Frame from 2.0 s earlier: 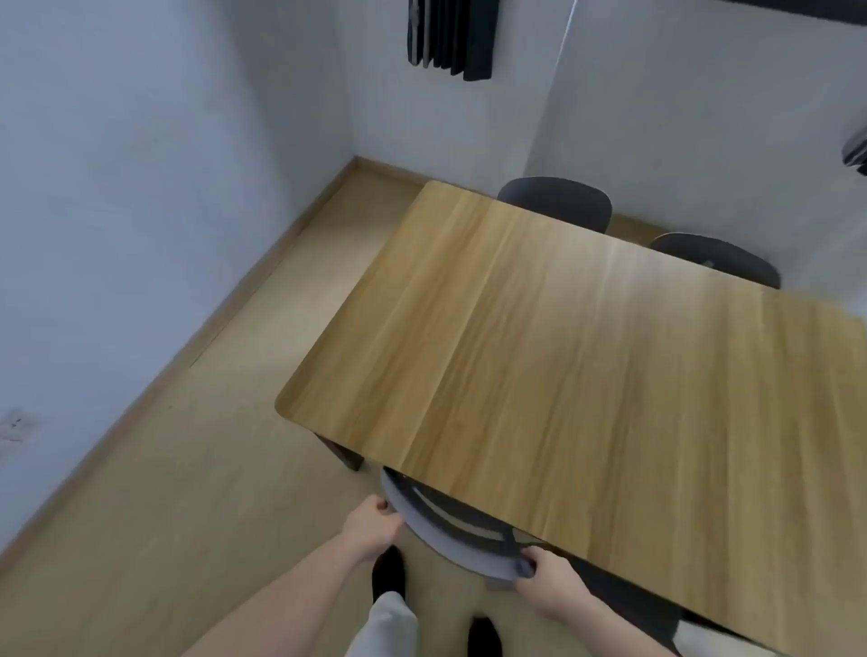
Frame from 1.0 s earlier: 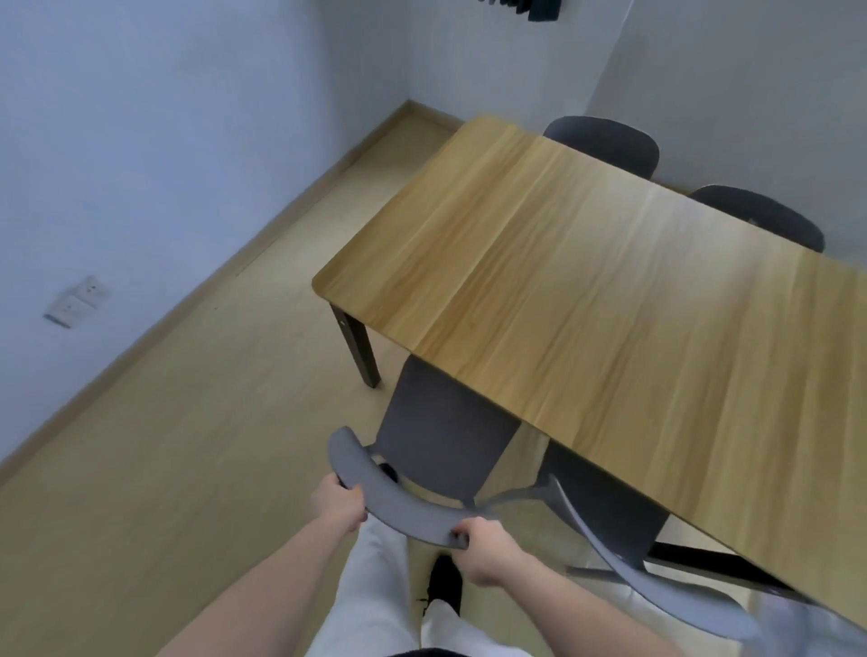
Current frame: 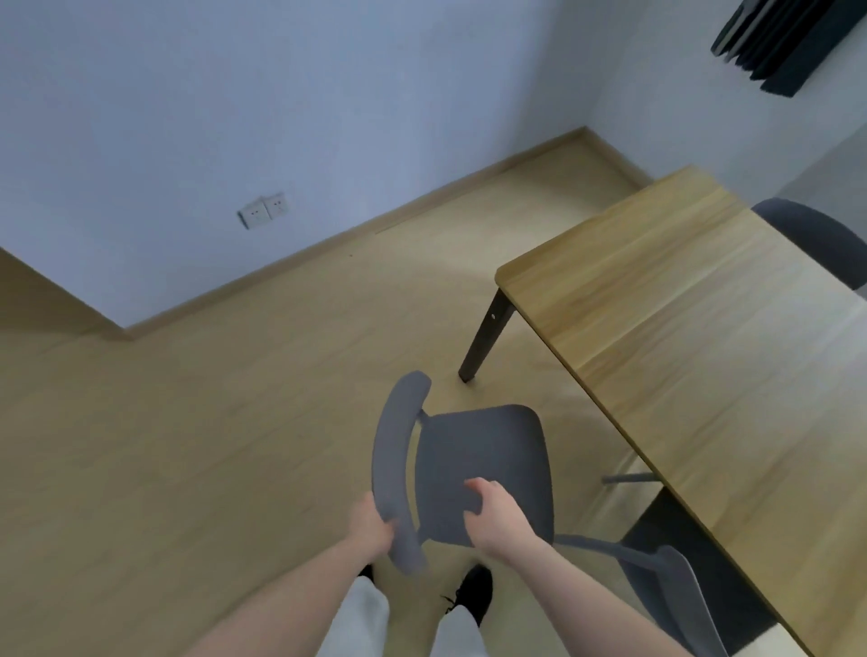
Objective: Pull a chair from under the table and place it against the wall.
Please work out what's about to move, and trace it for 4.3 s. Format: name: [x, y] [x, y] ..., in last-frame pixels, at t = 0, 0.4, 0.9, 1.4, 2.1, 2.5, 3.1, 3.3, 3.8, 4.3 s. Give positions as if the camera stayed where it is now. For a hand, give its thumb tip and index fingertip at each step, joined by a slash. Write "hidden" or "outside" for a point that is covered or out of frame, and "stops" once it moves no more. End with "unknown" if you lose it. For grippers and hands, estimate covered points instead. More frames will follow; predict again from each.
gray plastic chair: [444, 471] [449, 475] [455, 464] [387, 445] [281, 329] [251, 292] [225, 280] [219, 273] [202, 261] [210, 255]
left hand: [389, 515]/[382, 509] [416, 504]/[421, 497] [441, 471]/[450, 468] [319, 419]/[319, 419] [153, 263]/[153, 265] [124, 210]/[120, 207] [80, 196]/[77, 196] [70, 183]/[59, 181] [44, 163]/[29, 159] [26, 182]/[39, 177]
right hand: [466, 508]/[465, 478] [479, 493]/[471, 452] [526, 442]/[509, 382] [446, 366]/[428, 369] [286, 222]/[272, 224] [229, 167]/[224, 173] [185, 159]/[179, 169] [168, 147]/[160, 155] [138, 130]/[128, 138] [163, 121]/[154, 125]

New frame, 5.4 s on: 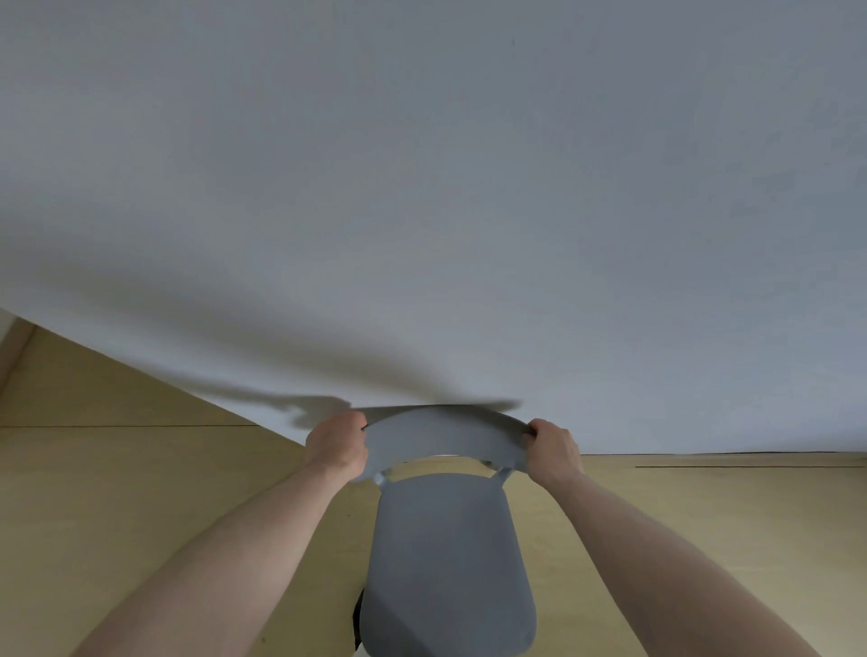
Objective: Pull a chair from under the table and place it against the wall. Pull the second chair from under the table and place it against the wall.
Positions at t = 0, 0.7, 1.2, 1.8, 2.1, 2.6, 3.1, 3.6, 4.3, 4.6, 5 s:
gray plastic chair: [444, 508] [462, 482] stops
left hand: [344, 438]/[354, 446] [387, 528]/[396, 485] [407, 554]/[429, 515] outside outside unknown
right hand: [542, 445]/[529, 446] [516, 512]/[506, 471] [557, 600]/[547, 546] outside outside unknown

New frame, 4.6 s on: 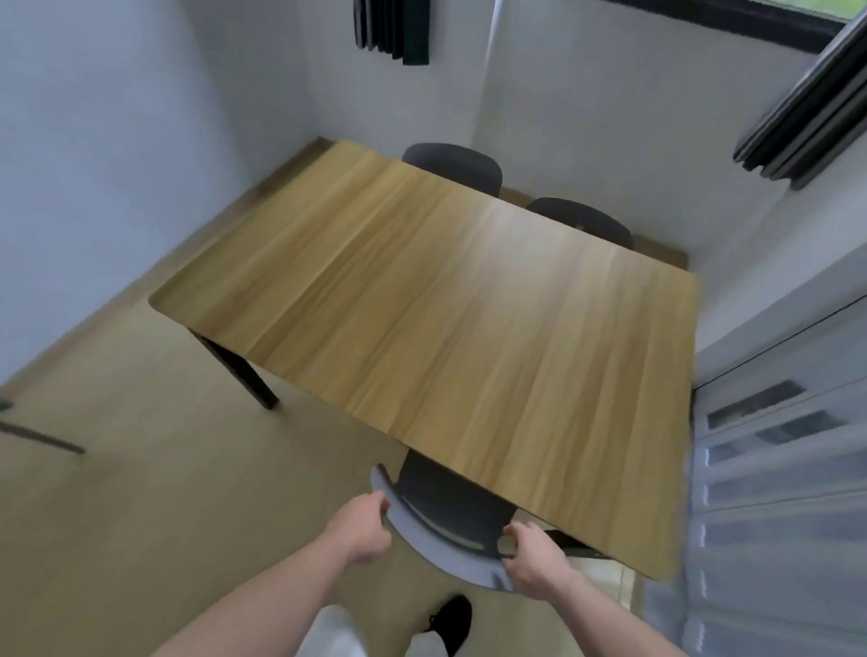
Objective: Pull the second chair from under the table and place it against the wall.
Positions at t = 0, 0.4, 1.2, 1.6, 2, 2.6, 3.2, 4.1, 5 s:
gray plastic chair: [447, 517] [446, 520] [418, 516] [391, 519] [399, 516] [385, 538] [375, 586] [212, 547] [42, 442]
left hand: [380, 530]/[387, 506] [412, 533]/[398, 530] [356, 525]/[351, 521] [323, 570]/[314, 566] [357, 609]/[349, 605] [330, 620]/[331, 609] outside outside outside
right hand: [507, 558]/[506, 530] [487, 596]/[491, 561] [423, 599]/[429, 570] [361, 615]/[366, 600] [429, 582]/[409, 562] [409, 536]/[382, 497] [385, 525]/[371, 538] [141, 495]/[129, 507] outside

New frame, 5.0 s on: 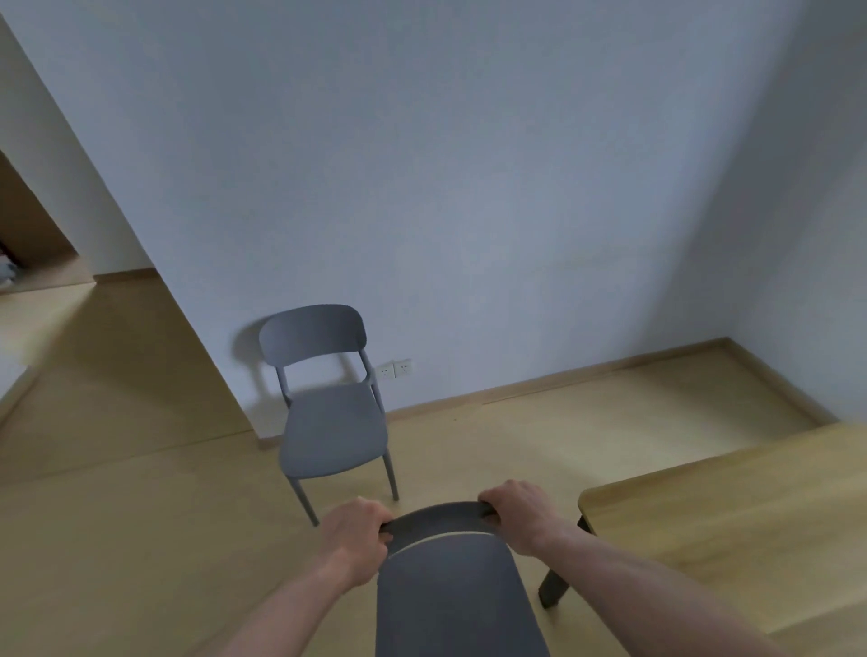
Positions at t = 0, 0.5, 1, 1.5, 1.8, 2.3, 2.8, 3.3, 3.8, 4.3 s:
gray plastic chair: [444, 569] [449, 511] [466, 460] [469, 426] [457, 422] [457, 410] [449, 403] [444, 401] stops
left hand: [387, 526]/[379, 537] [382, 425]/[379, 435] [419, 362]/[413, 370] [430, 332]/[426, 339] [417, 324]/[412, 324] [413, 309]/[407, 310] [396, 305]/[397, 304] [391, 304]/[394, 301] [391, 303]/[392, 294] [392, 302]/[391, 292]
right hand: [494, 509]/[489, 514] [472, 424]/[466, 419] [493, 363]/[487, 363] [490, 322]/[488, 327] [476, 318]/[470, 323] [466, 301]/[462, 302] [460, 300]/[453, 292] [469, 294]/[469, 297] stops

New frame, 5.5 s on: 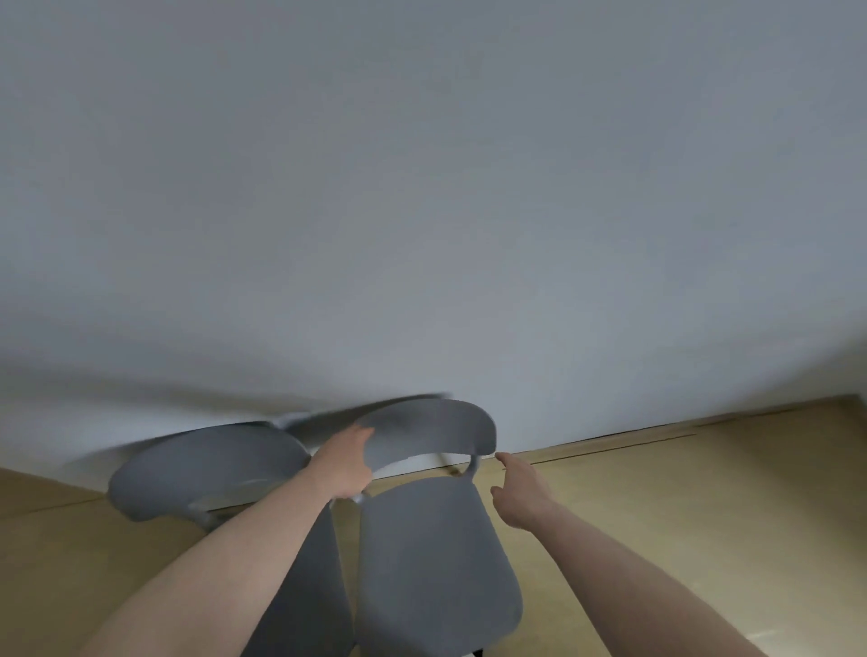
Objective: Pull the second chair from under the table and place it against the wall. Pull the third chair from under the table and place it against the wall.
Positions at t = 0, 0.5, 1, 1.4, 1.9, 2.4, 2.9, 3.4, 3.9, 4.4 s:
left hand: [362, 461]/[367, 422] [349, 609]/[376, 565] outside outside unknown
right hand: [497, 487]/[500, 451] [476, 656]/[487, 595] outside unknown

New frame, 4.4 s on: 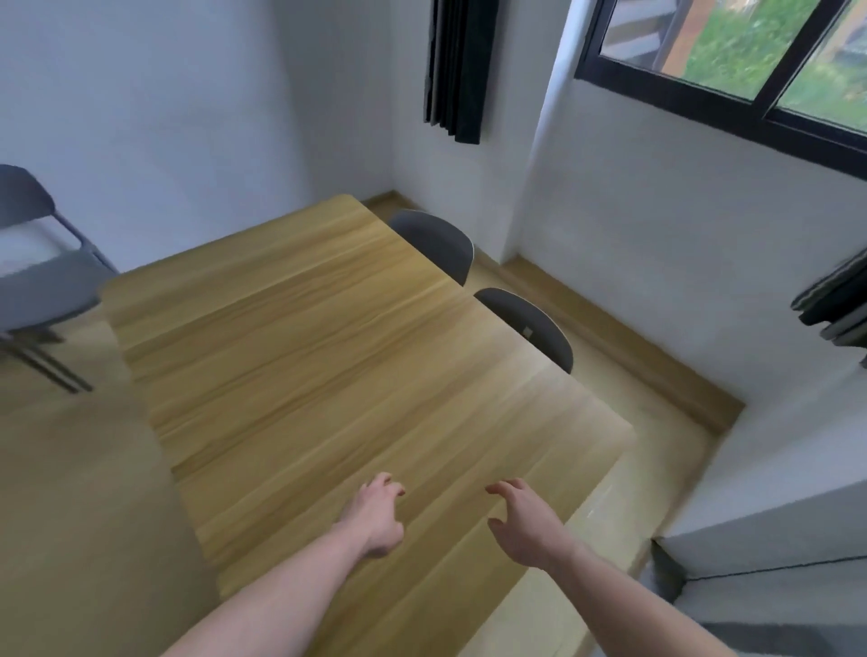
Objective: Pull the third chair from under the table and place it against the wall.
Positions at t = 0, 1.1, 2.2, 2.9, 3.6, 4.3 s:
gray plastic chair with sticker: [526, 326] [526, 326] [526, 326] [539, 325] [607, 280] [630, 252]
left hand: [394, 522]/[403, 488] [503, 402]/[504, 384] [541, 372]/[524, 360] [549, 321]/[533, 309] [583, 260]/[567, 233] [596, 230]/[593, 234]
right hand: [491, 517]/[488, 486] [603, 386]/[593, 368] [582, 329]/[574, 317] [570, 313]/[565, 317] [634, 258]/[635, 260] [645, 209]/[645, 213]

